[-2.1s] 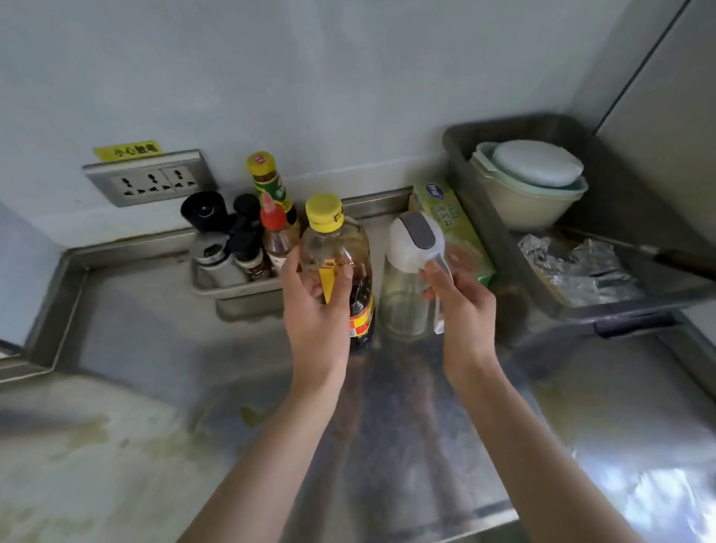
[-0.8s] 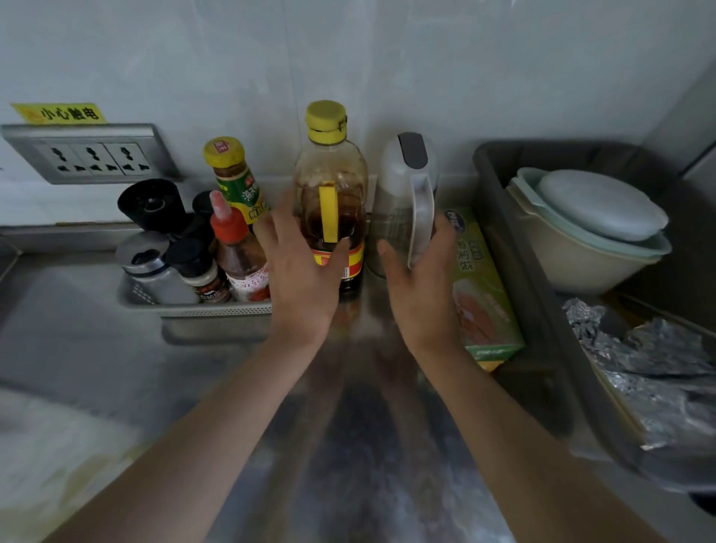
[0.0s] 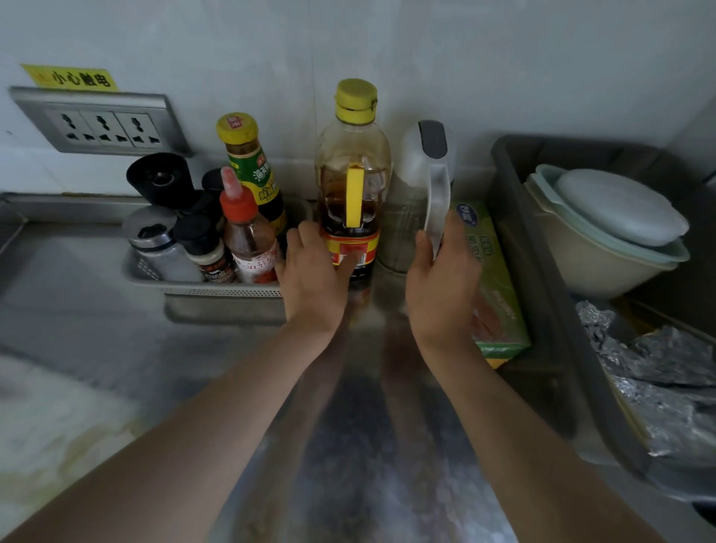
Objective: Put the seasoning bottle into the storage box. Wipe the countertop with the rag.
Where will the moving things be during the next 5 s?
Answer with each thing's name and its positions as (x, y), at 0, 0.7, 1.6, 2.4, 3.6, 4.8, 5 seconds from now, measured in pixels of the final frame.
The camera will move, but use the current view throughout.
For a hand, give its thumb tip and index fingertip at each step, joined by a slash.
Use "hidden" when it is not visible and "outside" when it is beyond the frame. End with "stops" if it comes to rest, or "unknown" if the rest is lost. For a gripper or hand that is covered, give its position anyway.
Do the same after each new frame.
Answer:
glass oil dispenser with white lid and handle: (418, 198) (413, 199) (433, 192) hidden hidden hidden hidden
left hand: (357, 250)/(321, 232) (312, 276)/(320, 272) outside/(307, 524) unknown
right hand: (424, 229)/(436, 214) (421, 245)/(429, 226) outside/(396, 540) unknown

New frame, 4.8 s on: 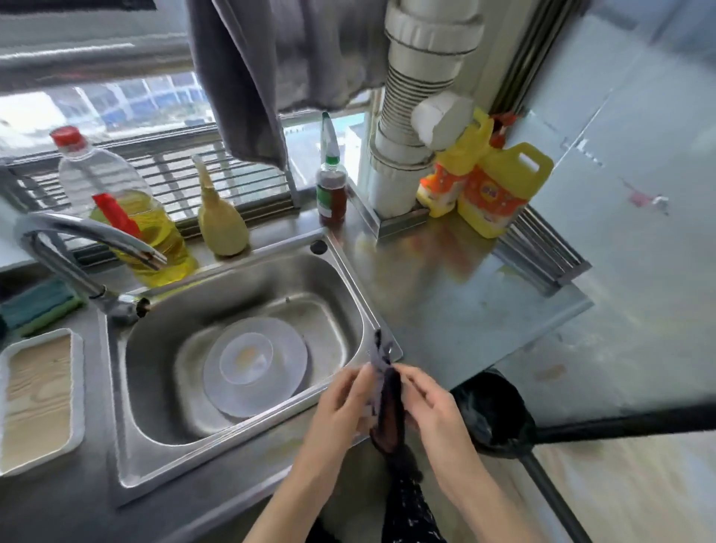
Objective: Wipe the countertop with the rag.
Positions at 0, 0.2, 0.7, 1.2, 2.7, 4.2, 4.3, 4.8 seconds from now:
dark gray rag: (385, 394) (456, 345) (552, 283) (571, 265) (505, 263) (450, 240) (437, 245) (380, 245)
left hand: (385, 369)/(391, 377) (420, 358)/(433, 351) (444, 310)/(455, 318) (506, 282)/(523, 292) (407, 338)/(379, 327) stops
right hand: (392, 370)/(377, 365) (398, 387)/(416, 349) (522, 300)/(519, 298) (530, 294)/(525, 279) (481, 271)/(488, 259) (431, 244)/(437, 226) (413, 250)/(422, 232) (358, 260)/(353, 242)

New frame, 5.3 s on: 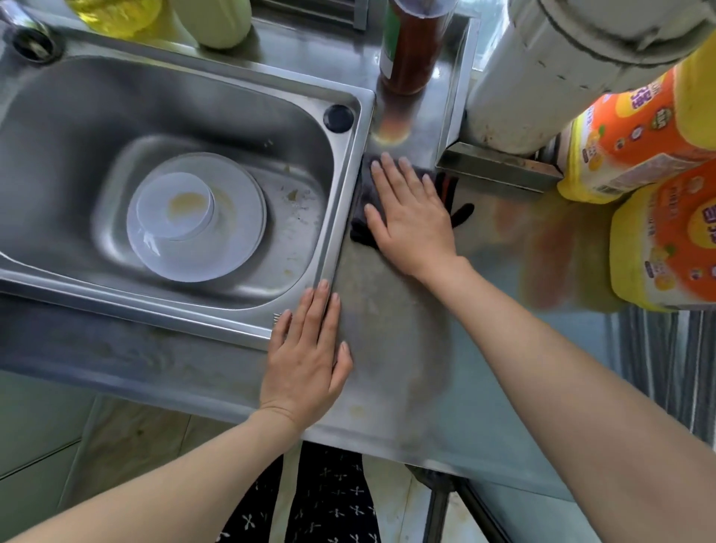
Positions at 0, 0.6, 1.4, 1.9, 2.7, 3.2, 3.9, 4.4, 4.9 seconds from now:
dark gray rag: (403, 204) (437, 308) (364, 414) (363, 393) (167, 389) (175, 382) (34, 361) outside outside
left hand: (340, 342)/(331, 294) (306, 385)/(294, 329) (320, 424)/(317, 359) (427, 395)/(398, 340) (209, 346)/(141, 329) (199, 358)/(154, 331) (65, 331)/(14, 296) (3, 323)/outside outside
right hand: (370, 207)/(377, 165) (399, 302)/(417, 259) (403, 399)/(419, 356) (439, 331)/(457, 288) (255, 334)/(263, 287) (256, 333)/(267, 296) (258, 332)/(268, 297) (100, 343)/(122, 301) (4, 306)/(25, 262)

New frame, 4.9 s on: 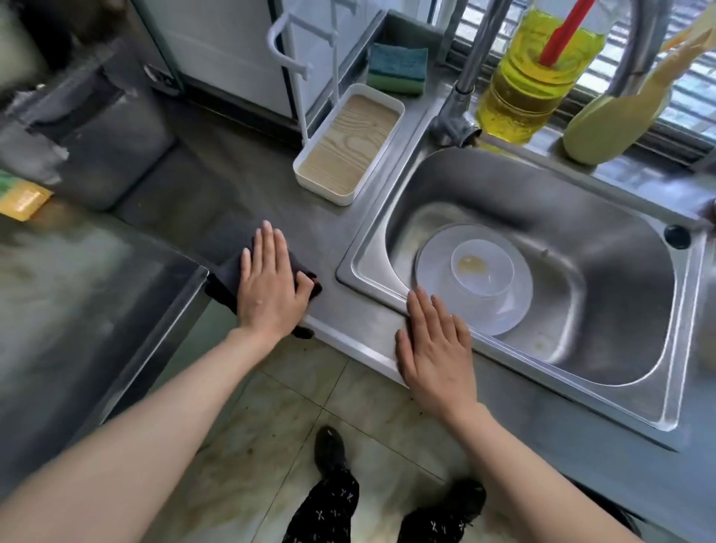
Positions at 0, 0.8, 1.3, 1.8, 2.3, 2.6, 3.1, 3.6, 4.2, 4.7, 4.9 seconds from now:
dark gray rag: (260, 286) (296, 253) (291, 237) (272, 275) (227, 250) (188, 226) (194, 228) (195, 181) (187, 200) (205, 233) (215, 200)
left hand: (298, 272)/(272, 231) (328, 271)/(341, 237) (323, 248)/(329, 219) (307, 290)/(310, 258) (266, 251)/(258, 226) (223, 218)/(212, 202) (224, 221)/(217, 198) (145, 312)/(145, 292) stops
right hand: (404, 329)/(414, 295) (404, 330)/(414, 295) (403, 331)/(413, 295) (403, 332)/(412, 298) (297, 257)/(302, 229) (303, 262)/(306, 229) (297, 250)/(299, 223) (161, 190)/(171, 158) (163, 226)/(156, 192) (196, 268)/(186, 235) (200, 210)/(202, 192)

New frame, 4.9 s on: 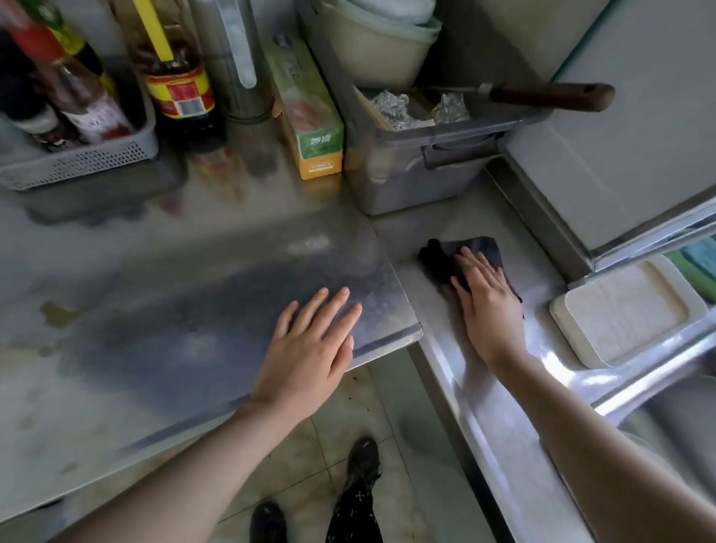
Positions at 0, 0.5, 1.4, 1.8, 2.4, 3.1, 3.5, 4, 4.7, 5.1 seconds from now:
dark gray rag: (468, 272) (365, 317) (321, 276) (269, 242) (204, 206) (176, 211) (206, 260) (192, 354) (38, 420) (18, 413)
left hand: (345, 336)/(350, 309) (211, 410)/(195, 361) (214, 430)/(194, 364) (180, 386)/(177, 343) (182, 389)/(177, 342) (180, 388)/(179, 346) (69, 432)/(8, 413) (35, 465)/outside outside outside
right hand: (453, 274)/(455, 254) (331, 350)/(336, 298) (289, 289)/(302, 248) (238, 263)/(244, 224) (168, 232)/(166, 197) (153, 236)/(145, 206) (182, 289)/(181, 253) (144, 390)/(173, 339) outside/(20, 410) outside

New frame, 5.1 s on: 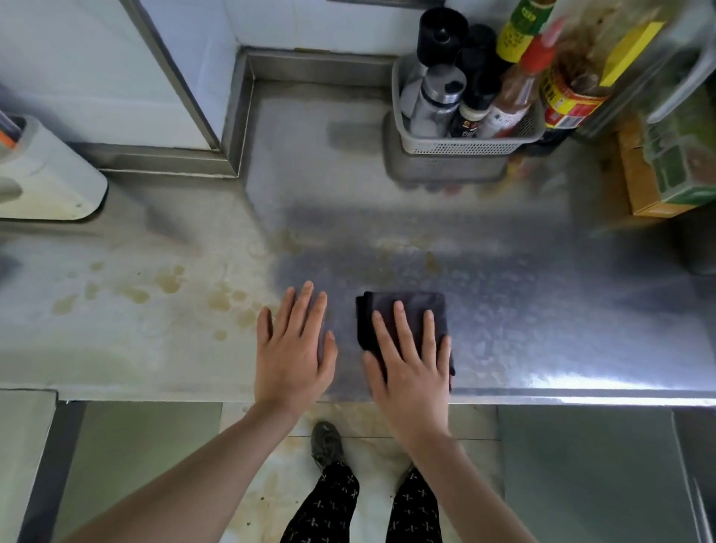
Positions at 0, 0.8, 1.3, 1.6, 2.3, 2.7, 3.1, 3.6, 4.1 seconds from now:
dark gray rag: (404, 333) (436, 199) (381, 252) (423, 261) (296, 256) (293, 195) (292, 133) (245, 228) (241, 287)
left hand: (327, 331)/(319, 301) (323, 332)/(317, 297) (323, 331)/(315, 298) (316, 328)/(307, 298) (210, 272)/(211, 250) (227, 251)/(211, 227) (221, 254)/(202, 234) (174, 325)/(138, 318) (157, 345)/(124, 331)
right hand: (369, 353)/(377, 316) (402, 207)/(414, 179) (357, 275)/(351, 245) (396, 281)/(394, 248) (290, 285)/(274, 260) (278, 222)/(265, 193) (271, 150)/(262, 125) (235, 264)/(217, 241) (225, 323)/(212, 298)

